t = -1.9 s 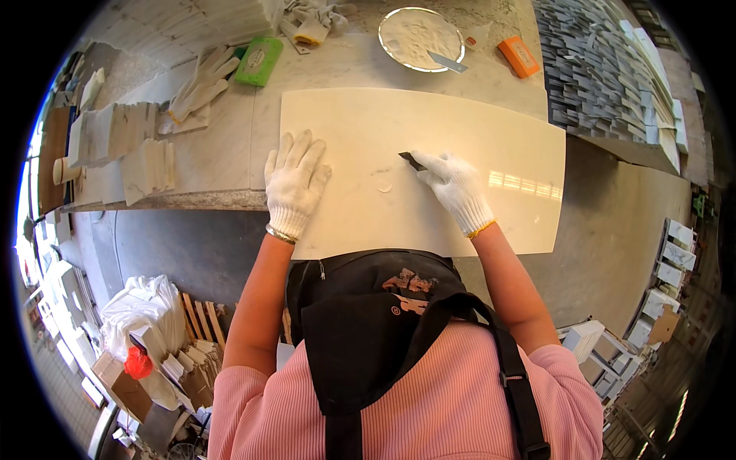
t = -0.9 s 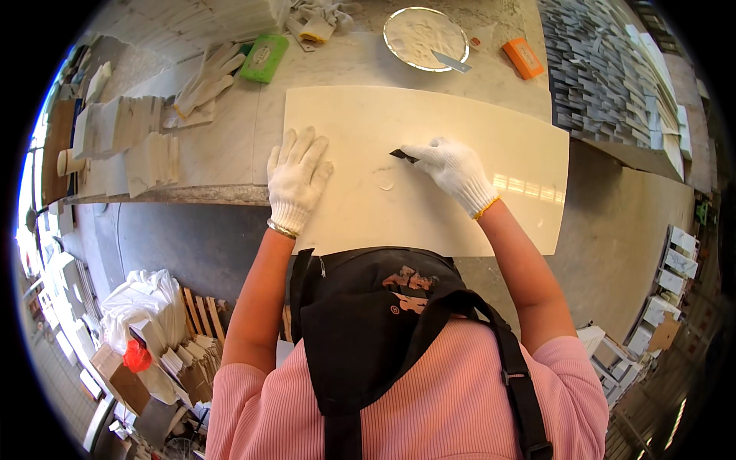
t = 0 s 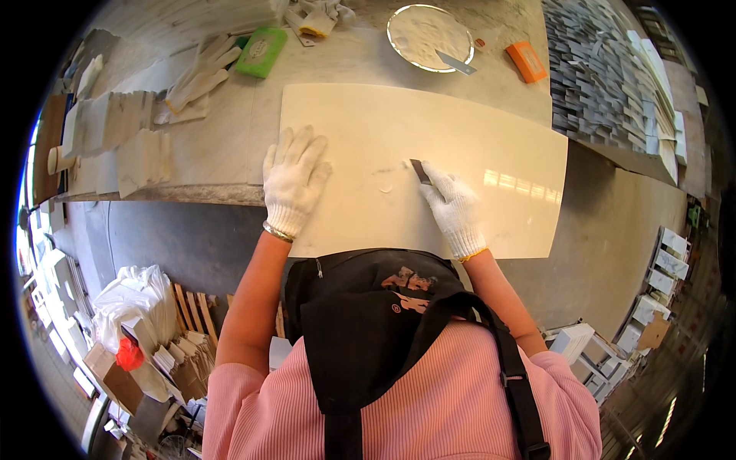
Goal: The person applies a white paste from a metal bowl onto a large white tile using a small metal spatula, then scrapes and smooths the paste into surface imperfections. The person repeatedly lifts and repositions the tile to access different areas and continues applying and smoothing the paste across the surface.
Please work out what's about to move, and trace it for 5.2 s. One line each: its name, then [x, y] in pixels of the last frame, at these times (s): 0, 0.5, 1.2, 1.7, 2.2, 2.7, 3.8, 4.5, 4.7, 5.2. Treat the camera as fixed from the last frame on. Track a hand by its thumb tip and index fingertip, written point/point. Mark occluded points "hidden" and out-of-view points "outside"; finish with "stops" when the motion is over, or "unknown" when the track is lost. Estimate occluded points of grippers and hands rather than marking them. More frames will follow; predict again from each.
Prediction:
flat metal scraper blade: [420, 171] [412, 166] [401, 153] [401, 166] [421, 185] [400, 182] [387, 186] [531, 192] [530, 197] [426, 166]
left hand: [326, 165]/[321, 140] [325, 167]/[320, 140] [326, 167]/[321, 140] [324, 164]/[319, 139] [324, 164]/[319, 138] [326, 162]/[320, 138] [327, 164]/[322, 139] [477, 267]/[483, 232] [475, 290]/[484, 273] [326, 222]/[339, 216]
right hand: [425, 188]/[426, 166] [414, 183]/[416, 163] [415, 164]/[407, 147] [418, 177]/[409, 156] [426, 201]/[428, 177] [410, 196]/[405, 176] [398, 202]/[396, 180] [528, 199]/[540, 181] [522, 201]/[534, 182] [430, 181]/[433, 161]

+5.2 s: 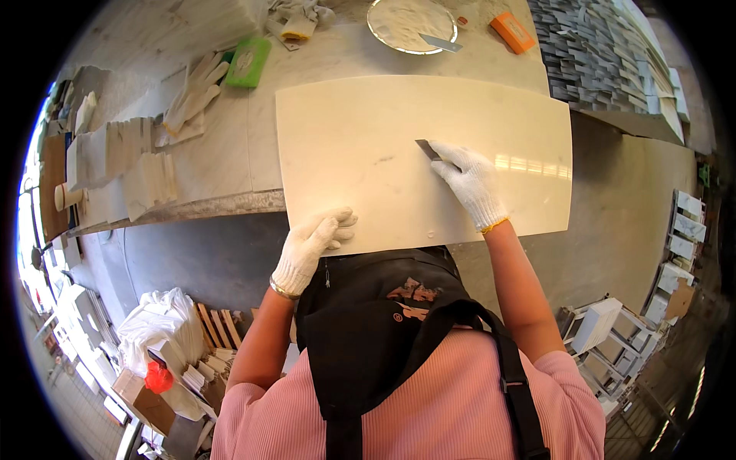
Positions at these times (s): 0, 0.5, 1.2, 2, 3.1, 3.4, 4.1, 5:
flat metal scraper blade: [429, 151] [402, 150] [354, 209] [562, 249] [472, 266] [480, 262] [486, 253] [489, 254]
left hand: [334, 218]/[347, 212] [320, 210]/[335, 205] [282, 209]/[303, 199] [345, 168]/[319, 128] [504, 237]/[523, 196] [454, 192]/[441, 143] [237, 171]/[215, 157] [291, 149]/[277, 164]
right hand: [435, 165]/[435, 145] [416, 159]/[409, 142] [370, 221]/[364, 209] [563, 251]/[560, 245] [475, 271]/[474, 267] [483, 266]/[480, 261] [486, 257]/[485, 252] [489, 263]/[492, 261]

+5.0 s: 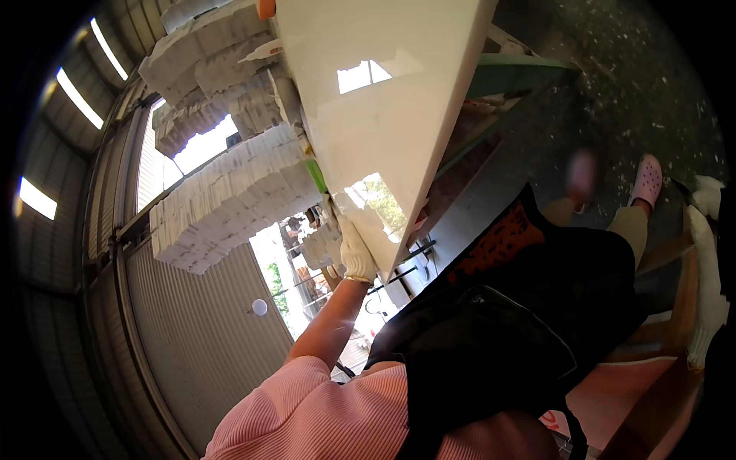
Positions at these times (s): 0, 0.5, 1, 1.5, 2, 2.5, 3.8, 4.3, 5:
flat metal scraper blade: [683, 190] [681, 189] [684, 187] [706, 153] hidden [385, 183] [376, 152] [360, 145] [363, 147]
left hand: [339, 217]/[369, 219] [471, 370]/[465, 284] [452, 321]/[470, 288] [399, 287]/[411, 273] [369, 246]/[357, 225] [372, 195]/[355, 175] stops
right hand: [692, 216]/[697, 206] [692, 214]/[696, 206] [694, 208]/[697, 199] [709, 179]/[707, 165] unknown

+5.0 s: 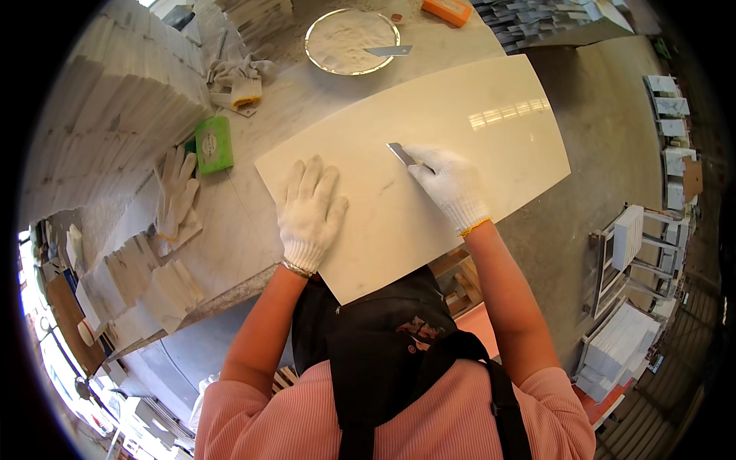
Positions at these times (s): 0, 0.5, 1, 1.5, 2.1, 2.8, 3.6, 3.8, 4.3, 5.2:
flat metal scraper blade: [401, 155] [389, 169] [386, 252] [570, 160] [556, 163] [524, 163] [507, 168] [506, 168] [508, 166] [588, 132]
right hand: [412, 168]/[409, 150] [404, 179]/[397, 160] [403, 247]/[389, 239] [570, 163]/[566, 157] [564, 156]/[555, 155] [529, 159]/[523, 161] [510, 164]/[504, 167] [508, 164]/[502, 168] [510, 165]/[505, 168] [585, 130]/[581, 132]

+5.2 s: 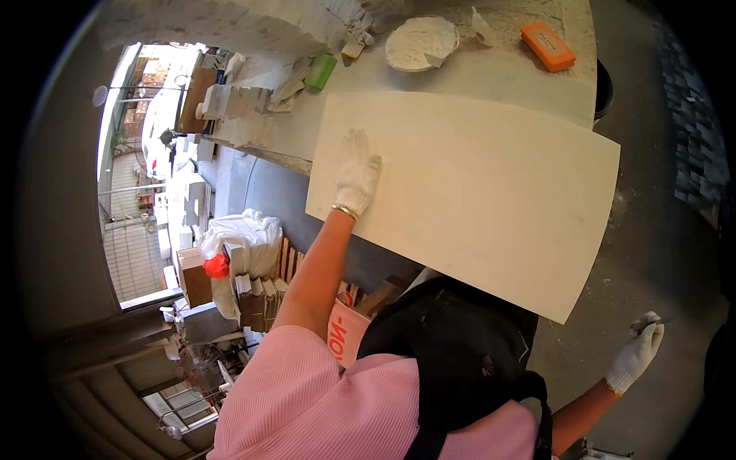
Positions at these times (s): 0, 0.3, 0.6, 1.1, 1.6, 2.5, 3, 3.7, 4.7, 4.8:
flat metal scraper blade: [650, 324] [492, 203] [416, 163] [403, 154] [406, 154] [396, 150] [396, 151] [395, 153] [446, 170] [428, 166]
left hand: [377, 160]/[360, 131] [360, 144]/[347, 117] [365, 144]/[348, 116] [365, 142]/[349, 115] [365, 142]/[349, 116] [366, 142]/[350, 115] [367, 142]/[350, 115] [366, 140]/[350, 113] [312, 186]/[289, 173] [308, 195]/[285, 182]
right hand: [649, 319]/[644, 316] [501, 216]/[505, 204] [427, 178]/[429, 158] [415, 167]/[413, 149] [416, 166]/[414, 148] [409, 162]/[406, 145] [408, 162]/[405, 145] [408, 164]/[407, 143] [450, 175]/[457, 174] [429, 174]/[434, 175]

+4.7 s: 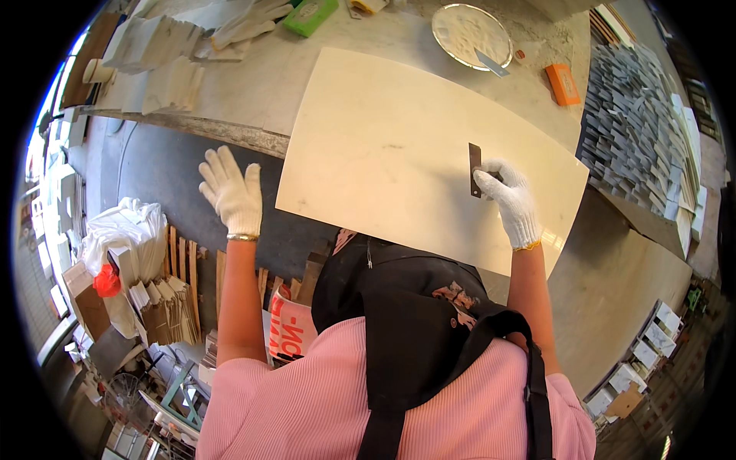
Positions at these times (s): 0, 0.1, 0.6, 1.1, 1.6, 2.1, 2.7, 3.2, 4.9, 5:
large white marble tile: [430, 156] [430, 156] [430, 156] [430, 156] [430, 156] [430, 156] [441, 164] [438, 152] [440, 178] [432, 170]
flat metal scraper blade: [475, 169] [465, 164] [569, 195] [557, 106] [324, 5] [312, 11] stops
left hand: [257, 165]/[225, 147] [250, 178]/[218, 161] unknown
right hand: [478, 175]/[474, 171] [464, 172]/[458, 171] [567, 195]/[559, 188] [558, 95]/[550, 84] [344, 16]/[341, 5] [328, 19]/[336, 2] [482, 167]/[507, 144] [552, 230]/[546, 226] [548, 249]/[537, 247] [549, 249]/[537, 246]

